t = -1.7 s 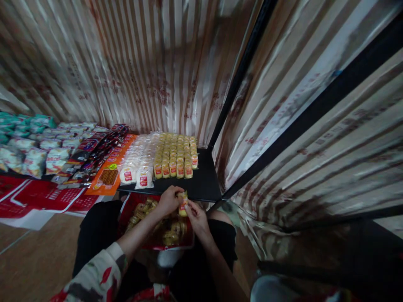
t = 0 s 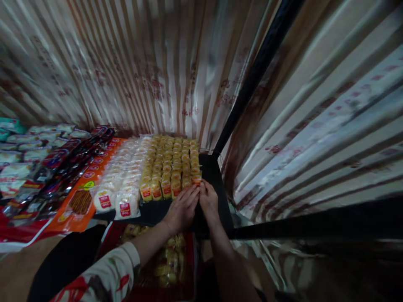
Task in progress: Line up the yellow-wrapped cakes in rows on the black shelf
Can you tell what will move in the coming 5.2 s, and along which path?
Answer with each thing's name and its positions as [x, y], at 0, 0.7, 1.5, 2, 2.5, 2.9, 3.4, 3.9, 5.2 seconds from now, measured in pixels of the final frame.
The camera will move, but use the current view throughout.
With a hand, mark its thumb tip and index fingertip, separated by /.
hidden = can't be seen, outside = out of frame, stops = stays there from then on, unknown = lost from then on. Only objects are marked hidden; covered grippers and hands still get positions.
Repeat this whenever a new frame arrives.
left hand: [192, 205]/[200, 192] [196, 204]/[200, 191] [197, 204]/[198, 190] [197, 205]/[197, 191] [197, 205]/[197, 193] [197, 206]/[199, 193] [196, 206]/[199, 195] [150, 284]/[158, 278] [139, 262]/[143, 253]
right hand: [201, 182]/[198, 179] [203, 184]/[196, 180] [208, 155]/[197, 152] [206, 150]/[195, 149] [201, 144]/[189, 148] [207, 145]/[196, 144] [222, 178]/[216, 170] [160, 285]/[160, 282] [150, 257]/[148, 266]

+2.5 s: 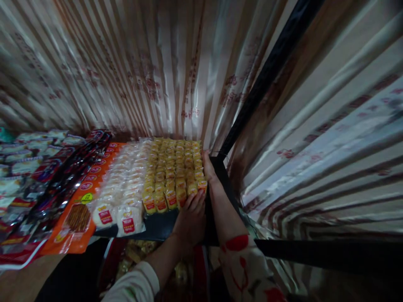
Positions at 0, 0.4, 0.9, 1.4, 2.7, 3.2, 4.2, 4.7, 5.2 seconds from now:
yellow-wrapped cake: hidden hidden hidden hidden hidden [164, 286] [195, 260] [209, 201] [203, 199]
left hand: [206, 217]/[205, 202] [206, 217]/[206, 202] [206, 218]/[207, 206] outside/[168, 301] [146, 284]/[149, 272] outside [188, 275]/[189, 263] [194, 232]/[201, 218] [192, 226]/[197, 215]
right hand: [207, 149]/[193, 152] [212, 149]/[200, 148] [234, 190]/[226, 179] outside [157, 276]/[156, 285] [171, 279]/[173, 274] [197, 278]/[197, 251] [211, 207]/[212, 196] [207, 201]/[205, 192]

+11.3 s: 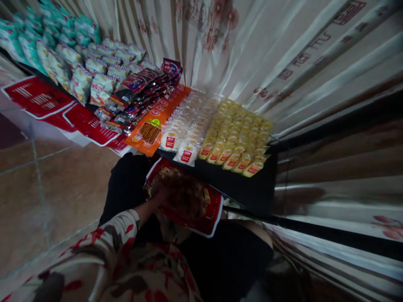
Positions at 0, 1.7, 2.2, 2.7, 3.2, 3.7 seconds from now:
yellow-wrapped cake: hidden [184, 192] [199, 202] [218, 209] [236, 216] [242, 198]

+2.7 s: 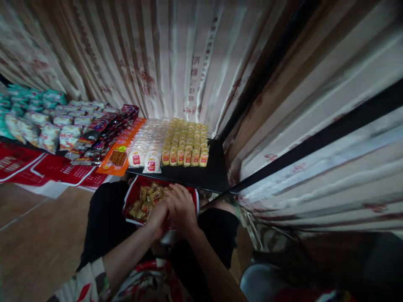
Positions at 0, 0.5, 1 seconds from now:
yellow-wrapped cake: [176, 192] [191, 192] [191, 178]
right hand: [167, 201]/[164, 193] [195, 185]/[191, 180] [198, 184]/[197, 177]

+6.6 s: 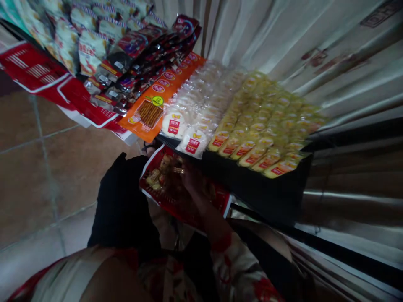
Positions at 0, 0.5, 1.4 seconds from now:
right hand: [182, 173]/[181, 167] [200, 196]/[197, 192] [229, 221]/[222, 206]

